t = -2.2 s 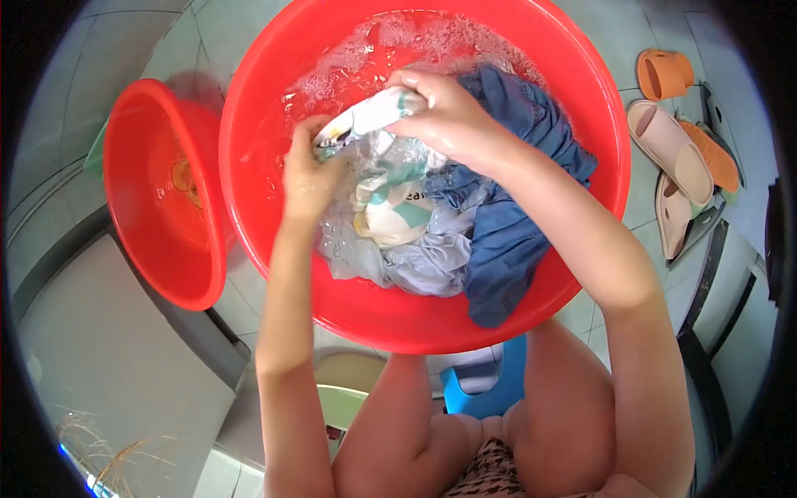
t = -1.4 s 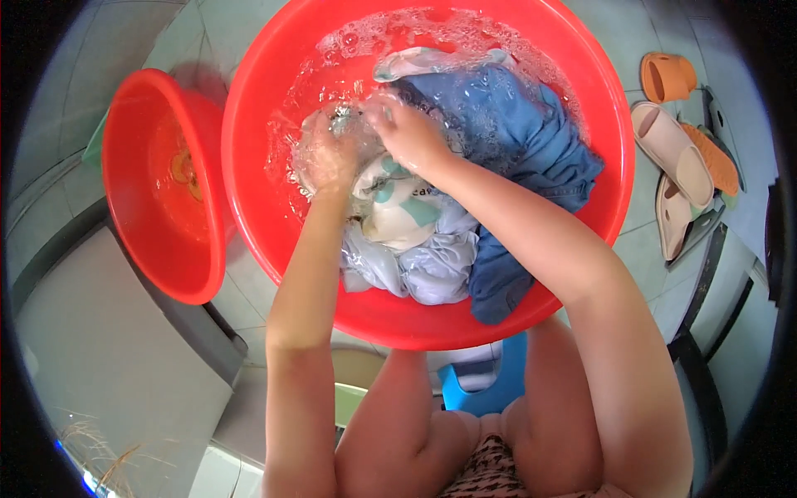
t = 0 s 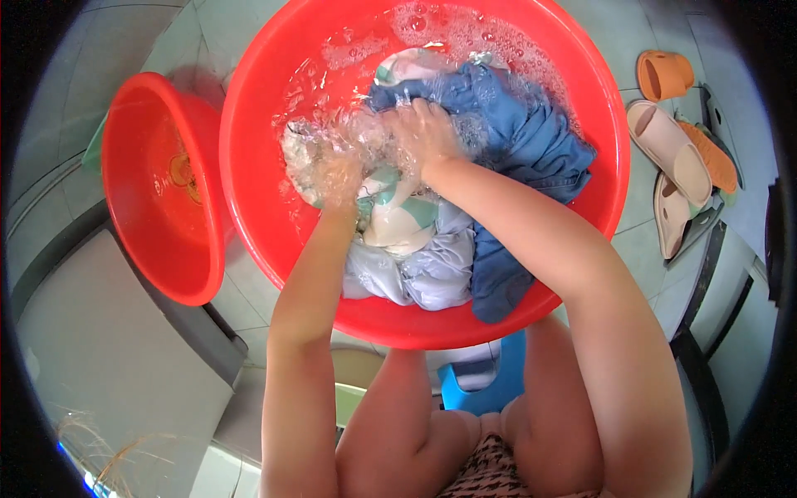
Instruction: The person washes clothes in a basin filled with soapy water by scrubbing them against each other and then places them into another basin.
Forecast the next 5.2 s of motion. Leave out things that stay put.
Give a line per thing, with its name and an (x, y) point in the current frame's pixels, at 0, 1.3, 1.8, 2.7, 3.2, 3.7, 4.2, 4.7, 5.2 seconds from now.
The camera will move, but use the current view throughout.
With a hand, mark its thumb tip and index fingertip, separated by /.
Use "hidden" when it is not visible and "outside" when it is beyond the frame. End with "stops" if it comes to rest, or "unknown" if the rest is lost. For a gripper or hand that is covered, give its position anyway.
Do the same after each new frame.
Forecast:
white garment with teal print: (374, 181) (369, 183) (331, 120) (372, 183) (371, 201) (388, 196) (389, 203) (407, 204) (387, 205)
left hand: (368, 150)/(343, 120) (353, 152)/(344, 132) (223, 170)/(222, 139) (326, 136)/(302, 116) (341, 127)/(341, 129) (368, 155)/(345, 121) (386, 157)/(362, 139) (398, 150)/(394, 149) (358, 165)/(341, 135)
right hand: (394, 138)/(388, 113) (378, 140)/(372, 116) (373, 72)/(362, 37) (358, 114)/(367, 89) (353, 125)/(346, 140) (381, 137)/(380, 110) (357, 99)/(346, 118) (378, 99)/(377, 130) (380, 152)/(363, 125)

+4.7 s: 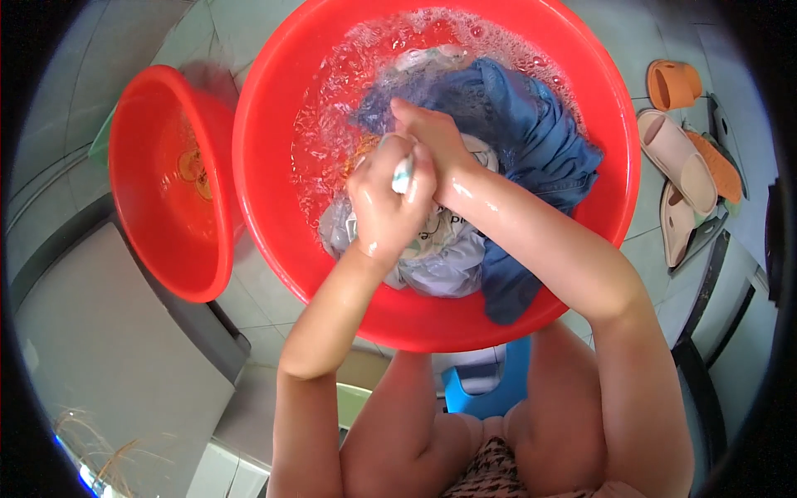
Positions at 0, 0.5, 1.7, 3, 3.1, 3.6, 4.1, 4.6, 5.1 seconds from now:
white garment with teal print: (421, 205) (399, 206) (388, 200) (403, 220) (377, 200) (403, 179) (396, 194) (380, 200) (405, 203)
left hand: (414, 151)/(410, 150) (371, 165)/(354, 134) (292, 169)/(291, 157) (383, 140)/(378, 141) (346, 118)/(352, 130) (358, 141)/(336, 112) (370, 157)/(355, 136) (344, 122)/(342, 119) (369, 151)/(364, 130)
right hand: (396, 100)/(393, 131) (394, 153)/(378, 125) (425, 153)/(422, 115) (365, 122)/(356, 139) (357, 131)/(349, 148) (393, 103)/(405, 81) (392, 134)/(391, 130) (356, 115)/(349, 136) (395, 146)/(379, 122)

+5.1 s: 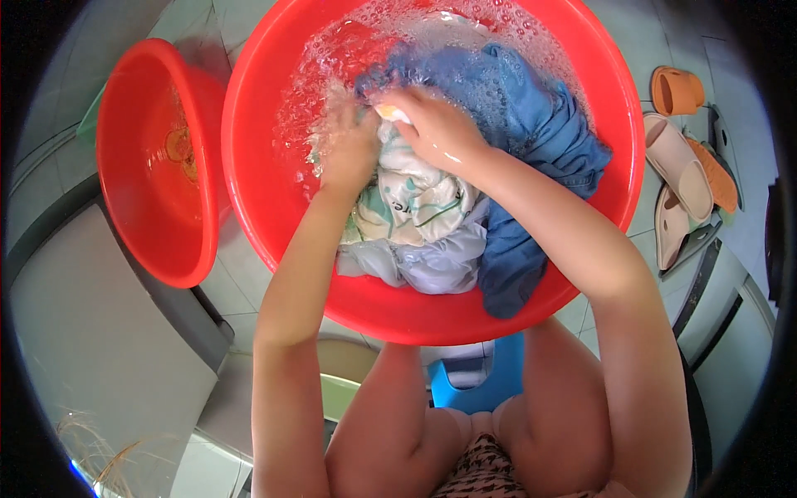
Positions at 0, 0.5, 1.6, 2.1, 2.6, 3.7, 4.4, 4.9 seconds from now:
white garment with teal print: (405, 187) (407, 181) (400, 177) (409, 127) (410, 171) (403, 178) (402, 180) (402, 152)
left hand: (369, 131)/(366, 109) (399, 132)/(378, 110) (379, 131)/(373, 101) (366, 137)/(347, 109) (391, 136)/(379, 98) (390, 130)/(371, 98) (365, 109)/(355, 99) (420, 151)/(374, 115)
right hand: (399, 127)/(384, 101) (381, 80)/(371, 88) (395, 121)/(387, 96) (466, 15)/(442, 12) (400, 119)/(390, 90) (400, 119)/(388, 91) (393, 90)/(383, 103) (392, 125)/(387, 74)

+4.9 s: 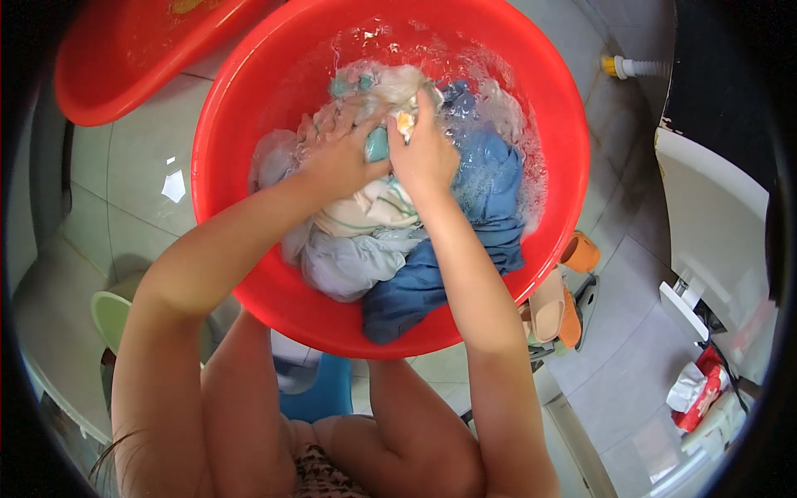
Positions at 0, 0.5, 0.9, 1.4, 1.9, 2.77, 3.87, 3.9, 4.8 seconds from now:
white garment with teal print: (376, 156) (419, 134) (462, 129) (391, 164) (424, 139) (442, 205) (449, 199) (453, 204) (376, 201)
left hand: (390, 167)/(381, 109) (377, 128)/(377, 104) (337, 79)/(355, 71) (385, 127)/(377, 96) (384, 159)/(378, 98) (403, 337)/(430, 320) (344, 224)/(371, 154) (351, 228)/(373, 162) (300, 298)/(343, 247)
right hand: (392, 131)/(425, 94) (474, 111)/(470, 97) (647, 226)/(611, 156) (413, 112)/(447, 95) (469, 140)/(475, 99) (481, 182)/(432, 157) (462, 195)/(445, 154) (466, 199)/(453, 151) (351, 149)/(329, 128)

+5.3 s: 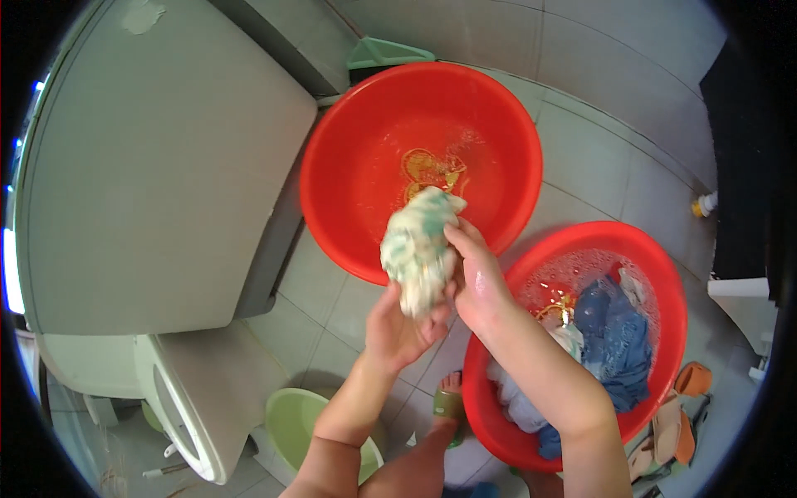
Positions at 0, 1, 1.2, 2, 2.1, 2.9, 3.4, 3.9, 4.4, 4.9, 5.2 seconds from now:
white garment with teal print: (420, 247) (402, 203) stops
white garment with teal print: (564, 342) (564, 342) (564, 342) (579, 315) (572, 313) (615, 307) (587, 294) (598, 324) (601, 319) (585, 319) (605, 317)
blue denim garment: (613, 342) (613, 342) (618, 371) (598, 389) (597, 392) (589, 400) stops
pale lavender garment: (521, 401) (521, 401) (521, 401) (521, 401) (521, 401) (521, 401) (521, 401) (521, 401) (560, 394) (564, 406) (564, 372)
left hand: (392, 280)/(440, 268) (558, 311)/(560, 294) (567, 318)/(573, 306) (587, 355)/(589, 345) (577, 373)/(581, 363) (555, 330)/(563, 308) (561, 305)/(554, 288) (604, 324)/(605, 312) (568, 385)/(585, 354) (568, 391)/(578, 370) (557, 315)/(569, 298)
right hand: (452, 225)/(444, 219) (588, 322)/(611, 295) (589, 338)/(606, 318) (624, 322)/(631, 312) (603, 325)/(618, 308) (655, 309)/(654, 305) (584, 309)/(605, 290) (611, 305)/(604, 302) (618, 335)/(640, 314) (595, 338)/(612, 321) (659, 318)/(663, 309)

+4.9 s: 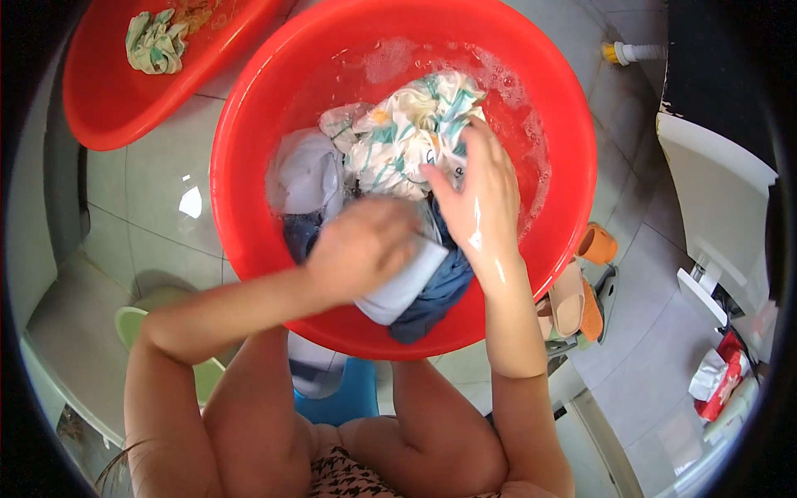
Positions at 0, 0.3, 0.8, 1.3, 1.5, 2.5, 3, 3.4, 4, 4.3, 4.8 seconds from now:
white garment with teal print: (411, 134) (456, 135) (424, 119) (414, 116) (431, 137) (413, 130) (492, 168) (457, 131) (427, 122) (414, 145) (436, 216)
pale lavender garment: (398, 276) (384, 223) stops
left hand: (404, 252)/(416, 218) (372, 133)/(391, 106) (404, 143)/(411, 119) (409, 133)/(413, 100) (449, 165)/(451, 132) (377, 172)/(385, 131) (393, 132)/(396, 94) (421, 98)/(445, 60) (391, 123)/(397, 83) (435, 155)/(432, 137) (403, 275)/(418, 216)
right hand: (437, 167)/(466, 141) (553, 153)/(561, 142) (419, 137)/(457, 107) (428, 116)/(454, 100) (461, 109)/(447, 97) (418, 159)/(444, 131) (581, 196)/(597, 175) (511, 171)/(549, 149) (423, 116)/(428, 99) (431, 125)/(413, 109) (483, 233)/(454, 217)

